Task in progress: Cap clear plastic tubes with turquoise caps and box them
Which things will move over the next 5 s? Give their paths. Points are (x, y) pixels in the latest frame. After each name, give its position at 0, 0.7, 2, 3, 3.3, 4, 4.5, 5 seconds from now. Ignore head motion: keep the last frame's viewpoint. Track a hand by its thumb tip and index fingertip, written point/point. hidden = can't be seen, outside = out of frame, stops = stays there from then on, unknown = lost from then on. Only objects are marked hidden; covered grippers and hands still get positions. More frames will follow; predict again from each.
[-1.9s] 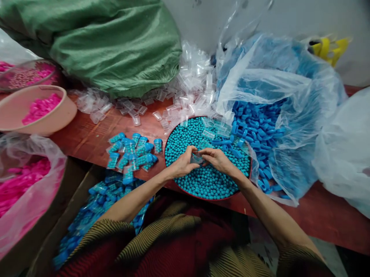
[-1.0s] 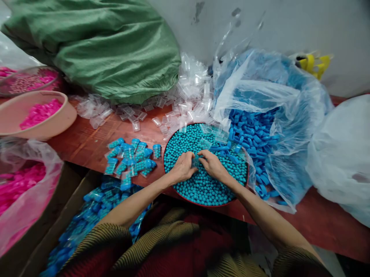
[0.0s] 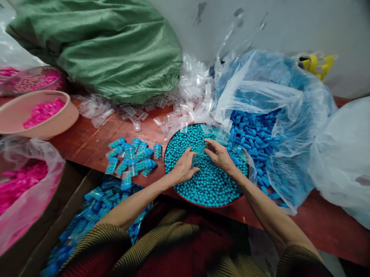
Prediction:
bunch of clear plastic tubes: (197, 155) (197, 159) (201, 160) (178, 147) (182, 153) (188, 154) (193, 154) (197, 156)
left hand: (197, 168)/(197, 155) (200, 173)/(199, 154) (201, 171)/(201, 147) (180, 154)/(177, 136) (182, 162)/(183, 145) (188, 164)/(188, 146) (201, 159)/(195, 142) (199, 162)/(193, 147)
right hand: (204, 150)/(201, 144) (202, 144)/(198, 142) (204, 153)/(199, 143) (180, 169)/(177, 168) (195, 158)/(191, 153) (205, 135)/(202, 139) (202, 135)/(196, 138) (213, 147)/(211, 144)

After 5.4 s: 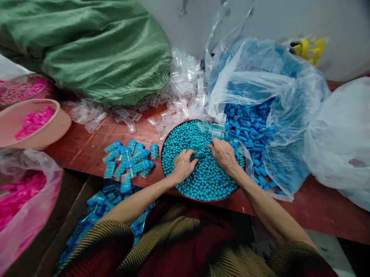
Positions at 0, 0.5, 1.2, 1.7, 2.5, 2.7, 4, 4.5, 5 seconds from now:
clear plastic tube of beads: hidden (194, 155) (194, 153) (194, 155) (192, 160) (191, 162) (192, 170) (144, 160) (143, 155)
blue plastic cap: (215, 146) (201, 152) (204, 152) (202, 155) (196, 157) (195, 159) (191, 163) (149, 156) (147, 153)
blue plastic cap: hidden hidden hidden hidden hidden hidden hidden (223, 144) (215, 149)
left hand: (196, 160)/(194, 156) (197, 159)/(197, 156) (191, 157)/(192, 153) (192, 159)/(193, 155) (198, 162)/(199, 152) (198, 162)/(198, 155) (195, 166)/(195, 162) (155, 154)/(155, 148) (196, 155)/(193, 150)
right hand: (208, 146)/(210, 145) (205, 155)/(200, 147) (205, 156)/(199, 148) (206, 157)/(200, 151) (203, 161)/(195, 157) (202, 164)/(193, 160) (185, 178)/(189, 157) (225, 150)/(218, 149) (213, 153)/(213, 153)

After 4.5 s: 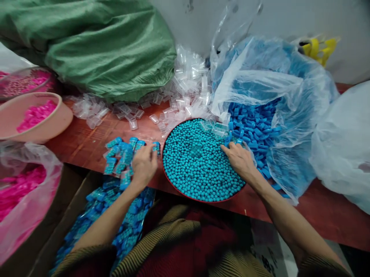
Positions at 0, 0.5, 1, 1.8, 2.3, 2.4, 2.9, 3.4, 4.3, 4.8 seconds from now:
clear plastic tube of beads: hidden (194, 150) (196, 152) (197, 154) (197, 157) (195, 157) (197, 155) (197, 164) hidden hidden
blue plastic cap: (226, 144) (218, 148) (201, 150) (201, 151) (200, 154) (198, 154) (200, 150) (197, 157) hidden hidden
blue plastic cap: hidden hidden hidden hidden hidden hidden hidden hidden (226, 151) (217, 151)
left hand: (157, 151)/(157, 145) (198, 154)/(195, 148) (198, 154)/(197, 153) (201, 157)/(202, 146) (202, 161)/(202, 151) (201, 160)/(200, 151) (200, 161)/(199, 147) (202, 160)/(200, 155) (186, 151)/(185, 145) (199, 151)/(197, 146)
right hand: (229, 150)/(221, 148) (216, 152)/(215, 152) (205, 150)/(199, 149) (205, 155)/(202, 157) (204, 158)/(201, 161) (204, 159)/(200, 159) (202, 156)/(199, 143) (189, 173)/(195, 150) (226, 155)/(227, 148) (218, 156)/(213, 147)

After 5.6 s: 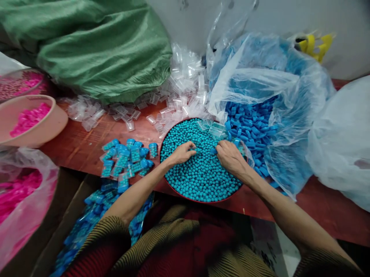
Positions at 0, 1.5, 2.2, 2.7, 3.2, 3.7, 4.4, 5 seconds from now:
clear plastic tube of beads: (194, 150) (196, 154) (193, 162) (151, 147) stops
blue plastic cap: (219, 146) (199, 150) (193, 155) (150, 143) stops
clear plastic tube of beads: hidden hidden hidden hidden (198, 146) (195, 145) (197, 147) (197, 155)
blue plastic cap: hidden hidden hidden hidden hidden (234, 133) (202, 145) (201, 152)
left hand: (196, 152)/(196, 150) (198, 158)/(200, 145) (195, 158)/(196, 153) (170, 147)/(171, 143) (199, 149)/(197, 143) (199, 148)/(198, 146) (201, 149)/(202, 144) (203, 159)/(202, 145)
right hand: (217, 152)/(216, 153) (201, 155)/(197, 144) (185, 170)/(190, 148) (210, 138)/(208, 134) (208, 150)/(205, 145) (235, 141)/(235, 142) (205, 147)/(202, 147) (204, 151)/(203, 154)

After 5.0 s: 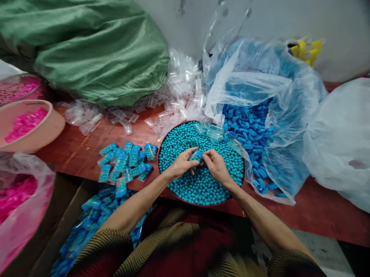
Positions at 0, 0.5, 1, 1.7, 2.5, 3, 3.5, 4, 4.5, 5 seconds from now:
clear plastic tube of beads: (195, 158) (193, 158) (193, 161) (191, 165) hidden hidden hidden hidden hidden hidden
blue plastic cap: (199, 155) (197, 156) (199, 163) (191, 159) hidden hidden hidden hidden hidden hidden
clear plastic tube of beads: hidden hidden hidden hidden (186, 144) (197, 141) (199, 145) (198, 147) (197, 149) (197, 150)
blue plastic cap: hidden hidden hidden hidden hidden hidden (214, 151) (215, 155) (203, 146) (201, 147)
left hand: (201, 162)/(200, 148) (196, 163)/(197, 151) (196, 167)/(195, 156) (197, 163)/(196, 158) (187, 146)/(183, 140) (202, 147)/(199, 139) (202, 150)/(202, 145) (200, 149)/(200, 147) (201, 152)/(202, 148) (202, 154)/(201, 141)
right hand: (202, 154)/(201, 157) (199, 158)/(198, 161) (202, 159)/(198, 148) (185, 175)/(190, 153) (209, 137)/(210, 130) (229, 137)/(230, 131) (216, 154)/(216, 147) (216, 158)/(216, 158) (208, 147)/(204, 146) (206, 150)/(205, 153)

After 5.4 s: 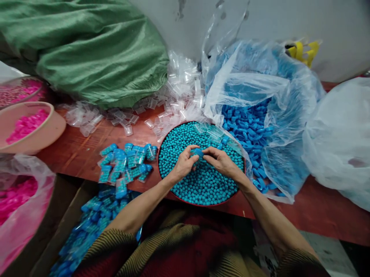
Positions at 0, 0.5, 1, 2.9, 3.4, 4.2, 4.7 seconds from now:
clear plastic tube of beads: (195, 155) (197, 155) (198, 162) (139, 137) stops
blue plastic cap: (199, 152) (200, 151) (199, 154) (143, 139) stops
blue plastic cap: hidden hidden hidden hidden (224, 136) (203, 150) (201, 146)
left hand: (200, 155)/(200, 147) (201, 160)/(200, 144) (201, 160)/(202, 151) (195, 161)/(198, 162) (205, 155)/(204, 152) (202, 155)/(201, 153) (204, 152)/(203, 150)
right hand: (205, 157)/(202, 156) (200, 159)/(198, 147) (190, 167)/(199, 148) (210, 155)/(210, 148) (219, 140)/(222, 138) (207, 152)/(204, 148) (206, 152)/(201, 150)

